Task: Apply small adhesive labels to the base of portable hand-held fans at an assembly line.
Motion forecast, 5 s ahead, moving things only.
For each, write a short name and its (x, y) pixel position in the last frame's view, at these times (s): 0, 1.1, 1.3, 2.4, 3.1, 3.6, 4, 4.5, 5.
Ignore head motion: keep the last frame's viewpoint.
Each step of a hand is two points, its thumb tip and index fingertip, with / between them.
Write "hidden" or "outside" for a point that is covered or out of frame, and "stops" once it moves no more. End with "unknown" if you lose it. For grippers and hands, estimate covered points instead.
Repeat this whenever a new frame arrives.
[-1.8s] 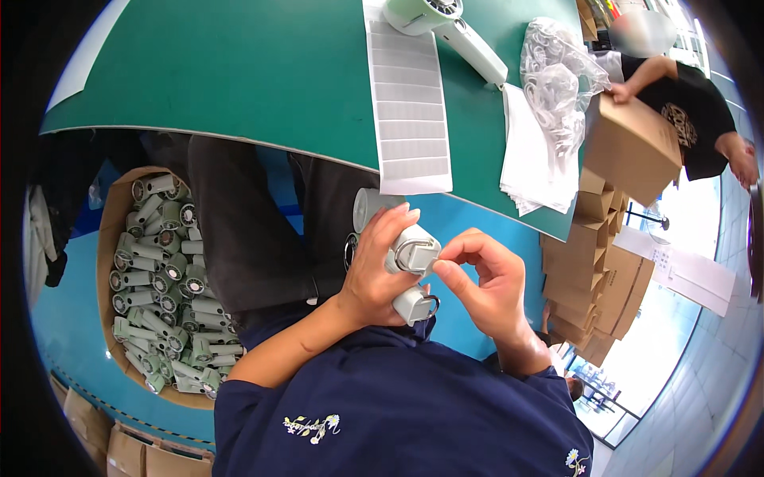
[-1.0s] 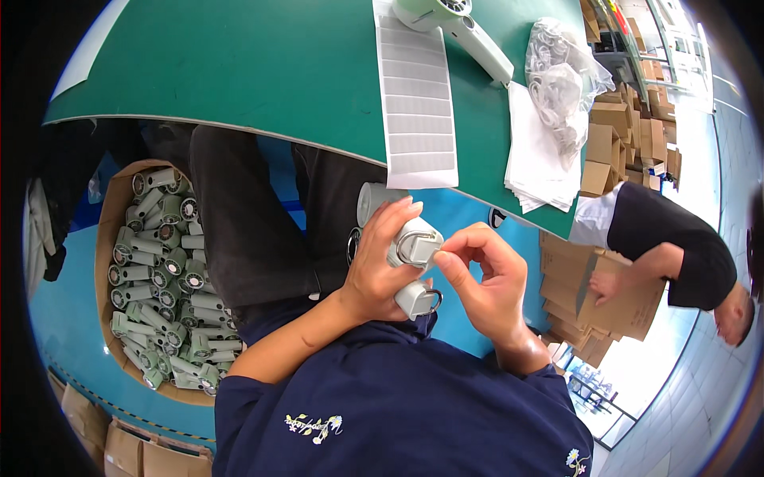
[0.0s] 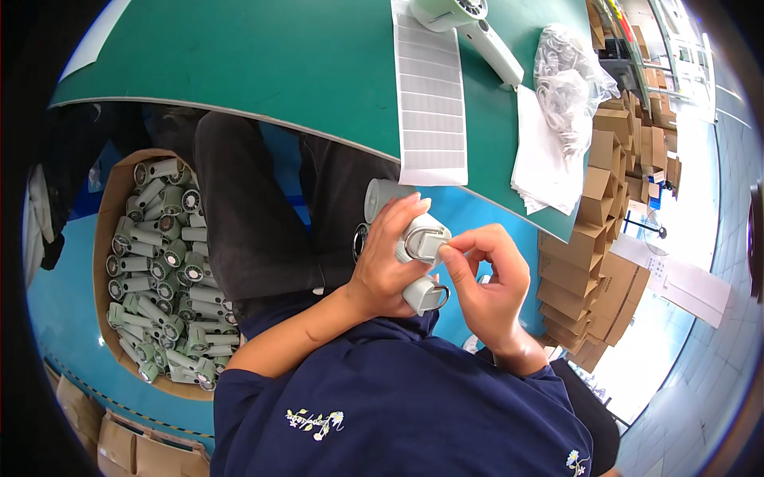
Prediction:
small grey adhesive label: hidden hidden hidden hidden hidden hidden (447, 219) (462, 272) (435, 289)
right hand: (441, 250)/(453, 245) (449, 252)/(459, 249) (447, 253)/(456, 250) (442, 251)/(450, 243) (436, 249)/(435, 213) (423, 243)/(433, 207) (431, 250)/(442, 195) (465, 276)/(468, 261) (435, 305)/(441, 295)

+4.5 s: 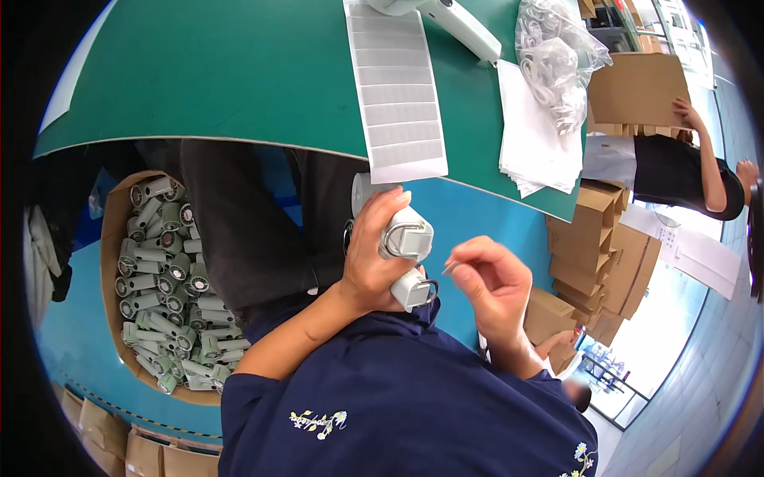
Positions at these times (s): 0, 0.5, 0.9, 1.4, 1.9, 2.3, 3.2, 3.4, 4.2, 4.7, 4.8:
pair of mint hand-held fans: (400, 240) (399, 241) (399, 242) (396, 242) (397, 242) (397, 242) (405, 241) (409, 233) outside hidden hidden
small grey adhesive label: (450, 267) (425, 286) (418, 291) (414, 291) (414, 291) hidden hidden hidden hidden hidden hidden
left hand: (423, 272)/(426, 244) (419, 264)/(426, 242) (419, 264)/(425, 243) (416, 262)/(423, 243) (416, 262)/(423, 242) (415, 263)/(422, 243) (427, 270)/(416, 249) (427, 266)/(415, 243) outside outside outside
right hand: (454, 271)/(456, 256) (426, 302)/(431, 292) (416, 304)/(419, 295) (409, 306)/(413, 296) (408, 301)/(412, 290) (408, 297)/(433, 265) (422, 251)/(417, 213) (424, 246)/(422, 211) (462, 149)/(461, 143) stops

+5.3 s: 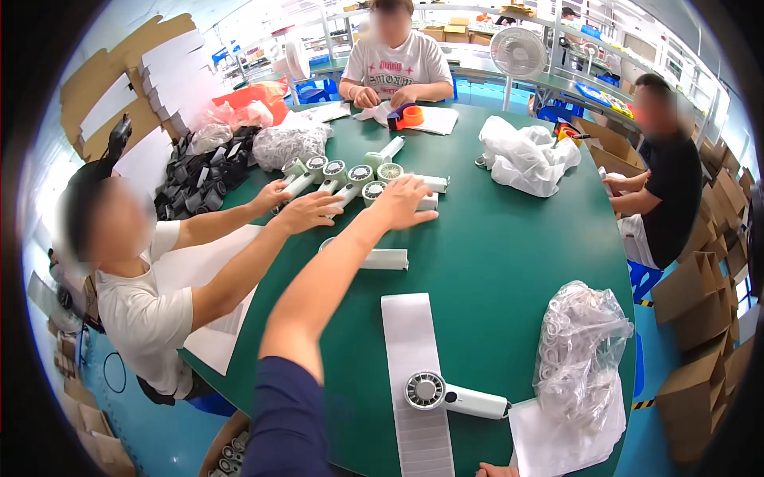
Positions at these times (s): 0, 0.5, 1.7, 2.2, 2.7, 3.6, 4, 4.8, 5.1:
mint hand-held fan: (371, 258) (393, 221) hidden hidden hidden hidden hidden hidden hidden
left hand: (430, 230)/(425, 194) (399, 235)/(409, 218) outside outside outside outside outside outside outside
right hand: (487, 466)/(485, 467) (485, 465)/(483, 463) (536, 429)/(539, 421) (544, 423)/(546, 415) (548, 425)/(548, 417) outside outside outside outside

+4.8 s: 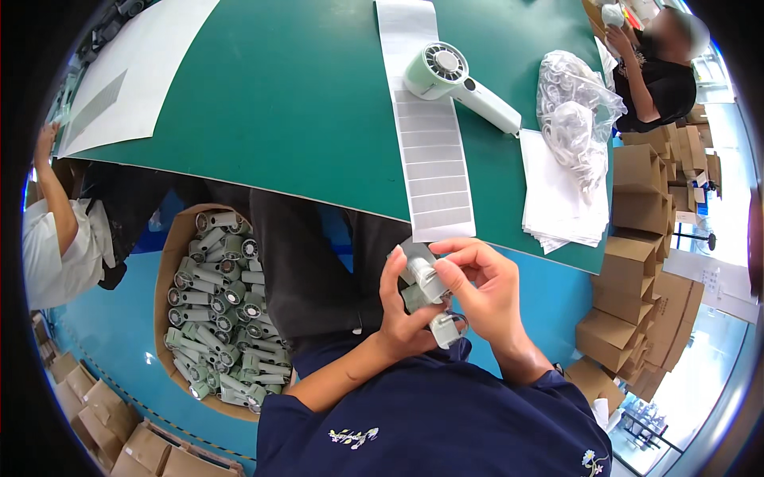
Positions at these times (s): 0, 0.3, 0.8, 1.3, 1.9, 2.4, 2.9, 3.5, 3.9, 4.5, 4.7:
small grey adhesive label: hidden hidden hidden hidden hidden hidden hidden hidden (435, 226) (453, 238) (472, 264)
left hand: (452, 311)/(442, 284) (457, 313)/(452, 285) (460, 319)/(454, 298) (459, 319)/(451, 298) (458, 317)/(450, 292) (453, 322)/(445, 298) (456, 315)/(448, 289) (455, 315)/(450, 278) (455, 313)/(447, 278) (455, 311)/(450, 281) (455, 317)/(451, 288)
right hand: (437, 268)/(438, 266) (453, 257)/(452, 248) (447, 236)/(455, 194) (433, 239)/(440, 206) (441, 233)/(441, 217) (436, 244)/(439, 227) (438, 237)/(440, 221) (439, 237)/(442, 226) (438, 238)/(442, 221) (457, 245)/(463, 236) (473, 266)/(475, 255)

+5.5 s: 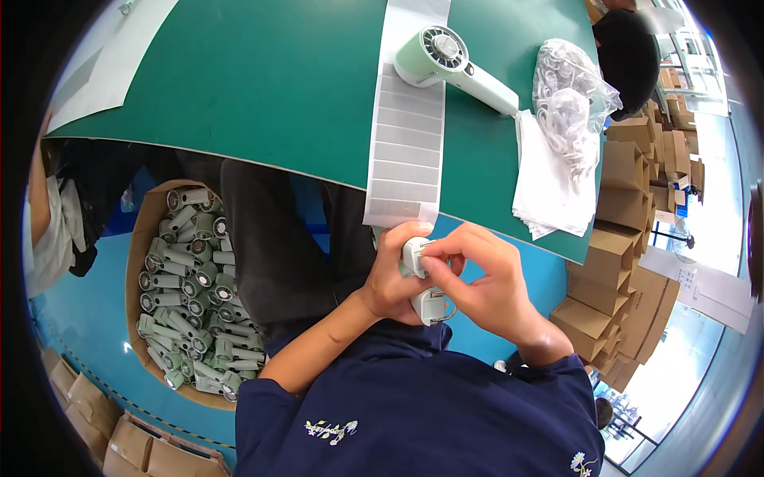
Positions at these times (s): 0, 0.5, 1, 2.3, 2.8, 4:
pair of mint hand-held fans: (418, 272) (420, 272) (420, 271) (424, 266) (427, 268) (303, 127)
small grey adhesive label: hidden hidden (490, 231) (439, 303) (442, 303) hidden
left hand: (439, 300)/(442, 272) (444, 301)/(439, 273) (440, 302)/(438, 276) (449, 303)/(444, 270) (448, 296)/(449, 271) (355, 194)/(361, 139)
right hand: (429, 263)/(431, 254) (432, 262)/(435, 254) (482, 241)/(479, 229) (439, 308)/(441, 301) (442, 306)/(446, 298) (462, 193)/(470, 174)

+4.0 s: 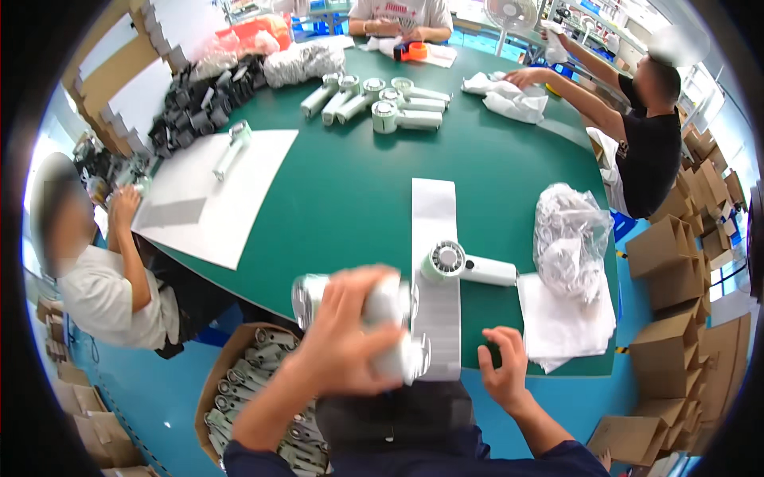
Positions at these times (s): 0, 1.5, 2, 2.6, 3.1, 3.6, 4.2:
pair of mint hand-held fans: (364, 317) (475, 114) (475, 114) (475, 114) (475, 114) hidden hidden
pair of mint hand-held fans: hidden hidden hidden (323, 414) (299, 423) (419, 422) (447, 408)
left hand: (395, 359)/(395, 330) (237, 301)/(232, 295) (329, 424)/(319, 427) (328, 407)/(318, 415) (285, 417)/(306, 417) (408, 409)/(430, 425) (440, 395)/(463, 395)
right hand: (483, 347)/(487, 333) (491, 346)/(489, 341) (523, 320)/(523, 315) (538, 318)/(536, 312) (349, 475)/(327, 455) outside/(404, 463) (479, 413)/(463, 406)

